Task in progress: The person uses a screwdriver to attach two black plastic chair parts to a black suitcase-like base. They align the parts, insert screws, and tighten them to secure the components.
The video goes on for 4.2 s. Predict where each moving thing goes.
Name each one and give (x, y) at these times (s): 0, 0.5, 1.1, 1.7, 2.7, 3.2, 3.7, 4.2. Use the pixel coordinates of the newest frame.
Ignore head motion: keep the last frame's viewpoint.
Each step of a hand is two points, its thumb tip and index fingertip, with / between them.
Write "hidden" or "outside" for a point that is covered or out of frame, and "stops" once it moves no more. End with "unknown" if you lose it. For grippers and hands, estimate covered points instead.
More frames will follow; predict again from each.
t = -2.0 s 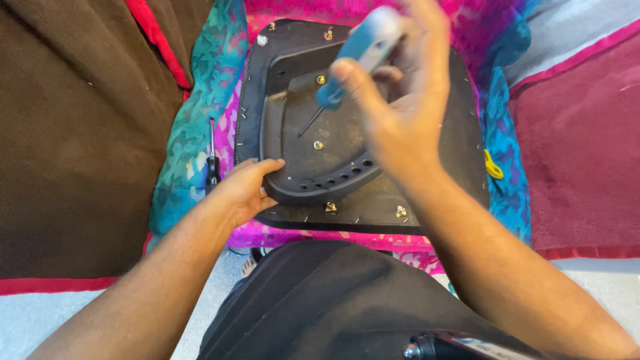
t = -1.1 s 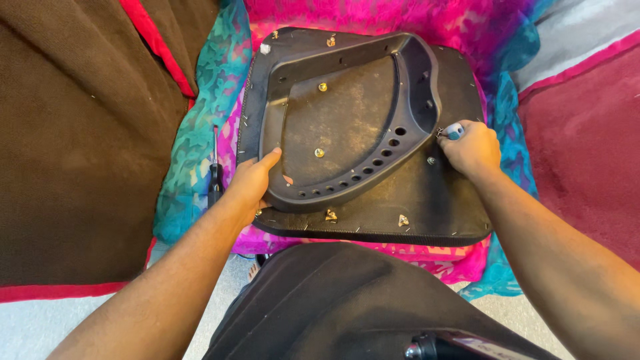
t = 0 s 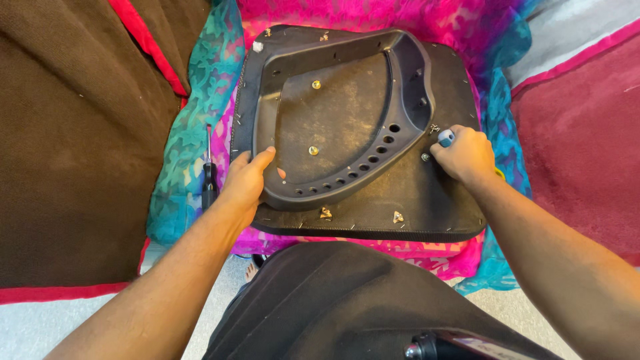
black plastic chair armrest: (398, 134) (386, 103) (373, 97) (392, 85) stops
teal and white screwdriver: (446, 139) (448, 139) (446, 139) (446, 137) (377, 131) (371, 140) (343, 134) (332, 142)
left hand: (270, 148)/(272, 152) (264, 162)/(267, 162) (279, 163)/(278, 165) (335, 179)/(327, 200) (347, 141)/(355, 145) (337, 153)/(345, 162) (313, 151)/(317, 154) (307, 158)/(311, 159)
right hand: (438, 146)/(449, 140) (437, 142)/(448, 140) (437, 144)/(448, 138) (436, 142)/(447, 139) (359, 138)/(362, 139) (348, 156)/(349, 155) (337, 153)/(341, 152) (333, 158)/(333, 148)

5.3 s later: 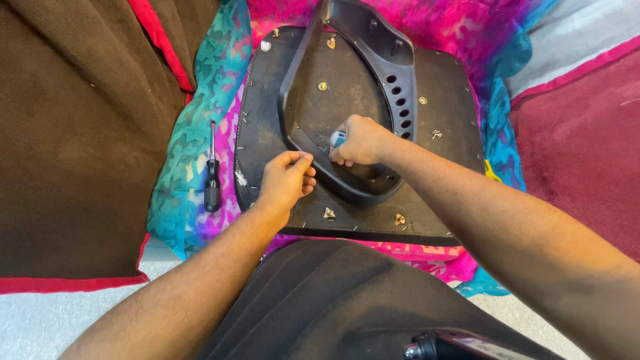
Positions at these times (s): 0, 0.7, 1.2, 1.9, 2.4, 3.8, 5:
teal and white screwdriver: (338, 140) (393, 113) (351, 90) (340, 93) (334, 90) (333, 100) (347, 102)
left hand: (309, 157)/(312, 159) (314, 157)/(315, 158) (323, 161)/(322, 155) stops
right hand: (335, 158)/(339, 158) (372, 84)/(360, 76) (348, 54)/(352, 34) (329, 64)/(336, 43) (330, 66)/(331, 21) (329, 74)/(320, 31) (336, 85)/(339, 43)

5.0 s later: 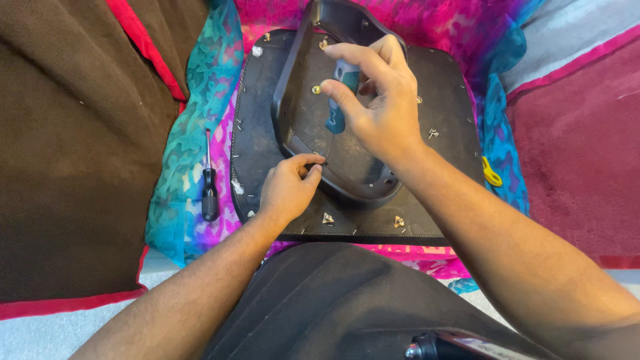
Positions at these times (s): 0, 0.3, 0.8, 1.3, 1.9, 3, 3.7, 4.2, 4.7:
black plastic chair armrest: (368, 30) (368, 30) (368, 30) (368, 30) (377, 36) (390, 41) (403, 55) (395, 85) (401, 51)
teal and white screwdriver: (339, 106) (337, 102) (345, 104) (341, 101) (348, 106) (355, 98) (357, 98) (329, 92) (357, 90)
left hand: (319, 168)/(321, 162) (319, 167)/(320, 159) (318, 167)/(320, 160) (319, 167)/(321, 160) (329, 182)/(323, 165) (346, 194)/(322, 165) stops
right hand: (328, 89)/(329, 48) (335, 87)/(328, 40) (333, 87)/(337, 43) (333, 85)/(332, 36) (340, 94)/(344, 48) (335, 95)/(345, 56) (354, 100)/(357, 40) (320, 110)/(318, 45) (349, 89)/(379, 35)

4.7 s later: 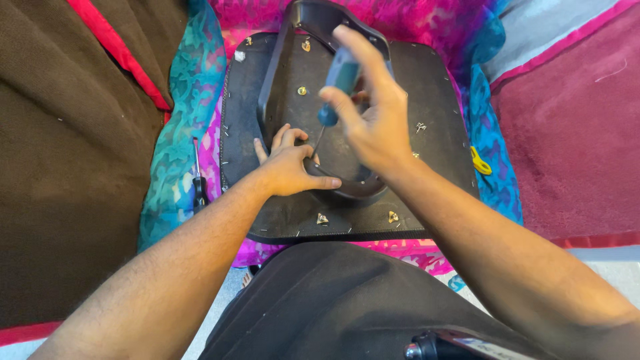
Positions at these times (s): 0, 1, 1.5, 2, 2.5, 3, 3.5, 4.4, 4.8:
black plastic chair armrest: (380, 48) (383, 79) (397, 72) (355, 73) (345, 77) stops
teal and white screwdriver: (337, 90) (423, 172) (436, 176) (423, 154) (429, 148) (461, 155) (445, 112) (448, 127) (444, 126)
left hand: (335, 191)/(313, 167) (291, 109)/(283, 109) (297, 119)/(286, 116) (287, 142)/(269, 137) (294, 149)/(280, 156) (284, 143)/(253, 144) (299, 154)/(292, 129) stops
right hand: (330, 90)/(354, 34) (400, 150)/(404, 148) (413, 155)/(418, 139) (400, 141)/(400, 123) (401, 129)/(405, 120) (441, 129)/(444, 129) (430, 125)/(437, 118) (434, 137)/(443, 134) (432, 137)/(439, 131)

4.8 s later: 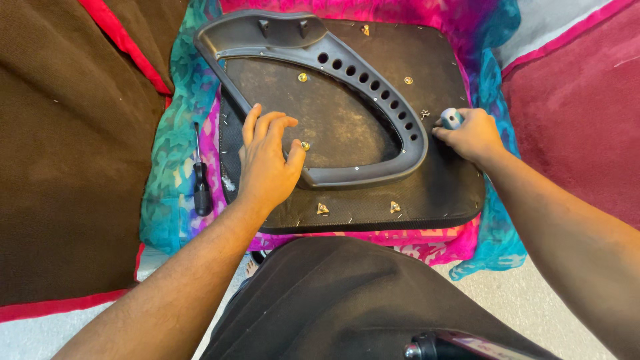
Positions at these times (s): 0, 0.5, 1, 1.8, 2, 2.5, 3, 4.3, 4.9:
teal and white screwdriver: (451, 120) (449, 121) (461, 121) (469, 107) (412, 135) (364, 169) (354, 168) (314, 149) (313, 149)
left hand: (297, 147)/(293, 125) (299, 148)/(293, 127) (299, 147)/(293, 126) (304, 144)/(298, 121) (338, 147)/(339, 128) (326, 147)/(327, 141) (316, 149)/(315, 139) (280, 146)/(293, 173) (275, 145)/(290, 155)
right hand: (438, 131)/(445, 125) (436, 132)/(448, 127) (443, 133)/(450, 126) (443, 110)/(447, 113) (387, 128)/(386, 129) (336, 144)/(336, 148) (329, 143)/(331, 147) (315, 171)/(318, 165) (313, 171)/(317, 165)

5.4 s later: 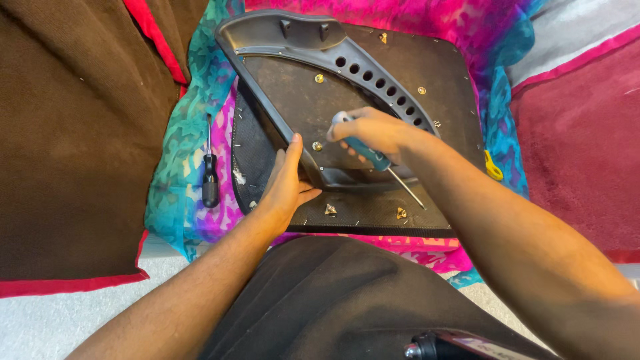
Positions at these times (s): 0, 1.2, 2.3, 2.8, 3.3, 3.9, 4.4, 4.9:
black plastic chair armrest: (363, 69) (343, 41) (343, 50) (353, 53) (351, 54) (353, 52) (355, 57) (354, 50)
teal and white screwdriver: (368, 152) (332, 106) (348, 107) (339, 111) (336, 110) (339, 117) (342, 118) (332, 112)
left hand: (293, 138)/(303, 149) (294, 141)/(315, 157) stops
right hand: (333, 135)/(334, 141) (322, 98)/(323, 64) (347, 109)/(359, 53) (324, 124)/(340, 69) (336, 124)/(336, 71) (343, 122)/(337, 66) (326, 127)/(336, 80) (331, 124)/(326, 74)

